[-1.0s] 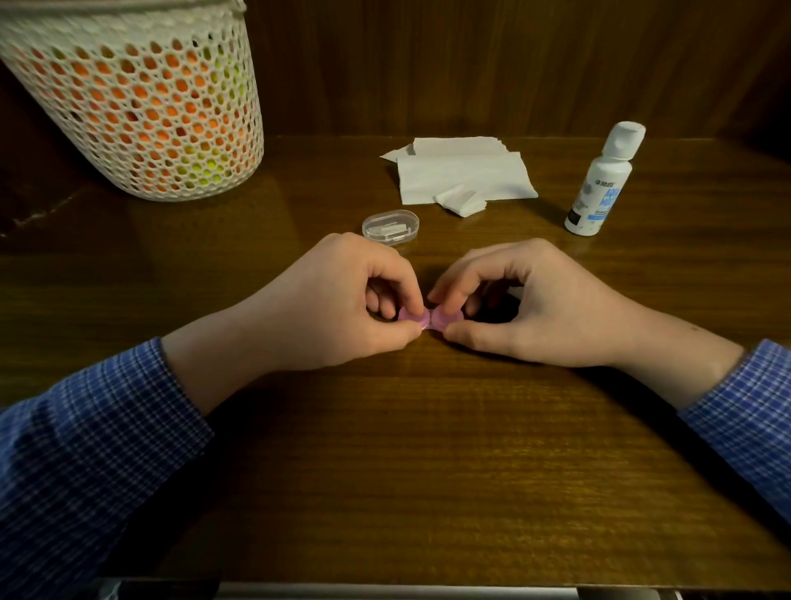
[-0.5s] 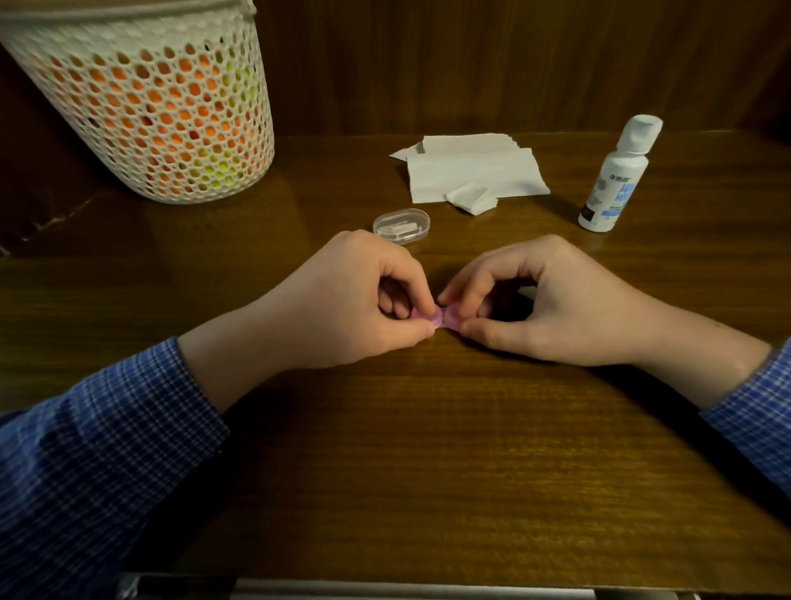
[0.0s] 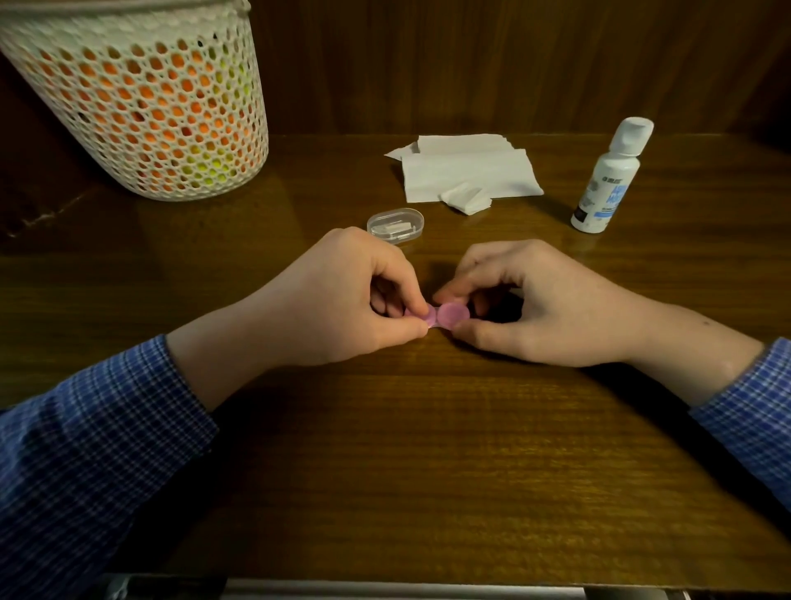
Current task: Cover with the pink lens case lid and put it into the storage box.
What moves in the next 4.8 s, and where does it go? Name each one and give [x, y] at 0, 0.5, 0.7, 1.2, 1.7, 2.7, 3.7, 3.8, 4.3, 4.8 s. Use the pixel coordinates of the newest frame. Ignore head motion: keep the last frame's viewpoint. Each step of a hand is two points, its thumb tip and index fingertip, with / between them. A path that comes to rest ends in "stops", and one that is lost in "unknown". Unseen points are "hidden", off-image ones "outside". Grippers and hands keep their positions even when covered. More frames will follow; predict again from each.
clear plastic storage box: [395, 225] [395, 225] [395, 225] [395, 225] [395, 225] [395, 225] [400, 238] [400, 237] [402, 237] [413, 253]
left hand: [428, 327]/[434, 317] [427, 328]/[433, 315] [427, 327]/[435, 316] [425, 324]/[432, 313] [429, 319]/[434, 309] [431, 319]/[439, 309] [401, 255]/[402, 228] [401, 254]/[402, 229] [398, 259]/[386, 213] [403, 277]/[392, 208]
right hand: [447, 331]/[428, 306] [443, 329]/[426, 309] [434, 338]/[445, 321] [438, 334]/[432, 320] [428, 324]/[432, 311] [436, 325]/[426, 308] [404, 252]/[386, 231] [401, 252]/[385, 231] [396, 248]/[384, 208] [434, 202]/[433, 193]

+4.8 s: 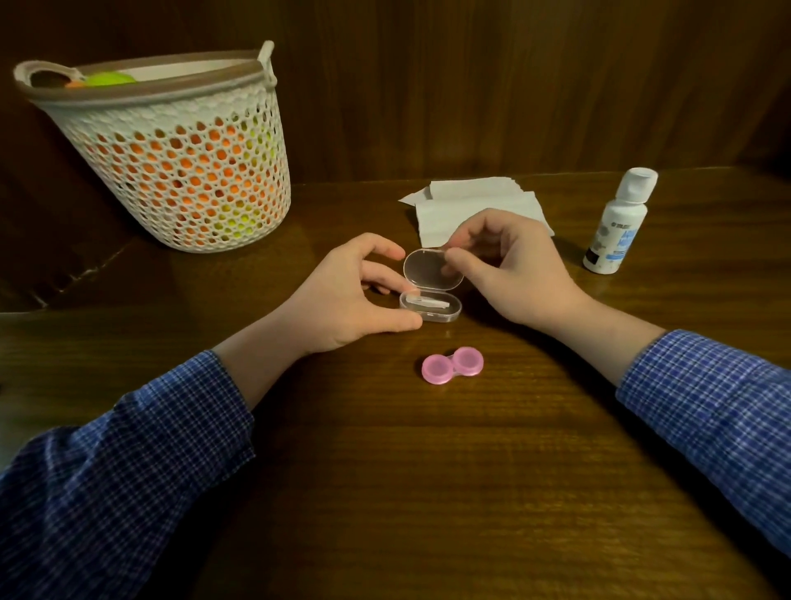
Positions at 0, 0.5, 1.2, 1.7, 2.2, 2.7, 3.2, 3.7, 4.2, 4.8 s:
pink contact lens case: [452, 365] [452, 365] [451, 307] [439, 318] stops
clear plastic storage box: [430, 301] [429, 298] [436, 306] [435, 309] [436, 309] [437, 309] [436, 309] [439, 312] stops
left hand: [421, 324]/[409, 257] [425, 324]/[400, 251] [430, 339]/[416, 261] [431, 338]/[417, 262] [430, 339]/[417, 264] [429, 338]/[418, 264] [428, 337]/[424, 270] [430, 332]/[437, 289] [423, 307]/[437, 295] [423, 306]/[439, 293]
right hand: [449, 251]/[448, 243] [472, 247]/[468, 237] [467, 313]/[453, 301] [451, 317]/[436, 307] [457, 315]/[444, 309] [454, 317]/[440, 309] [453, 324]/[436, 317] [460, 296]/[445, 291] [457, 318]/[442, 309] [454, 319]/[443, 314]

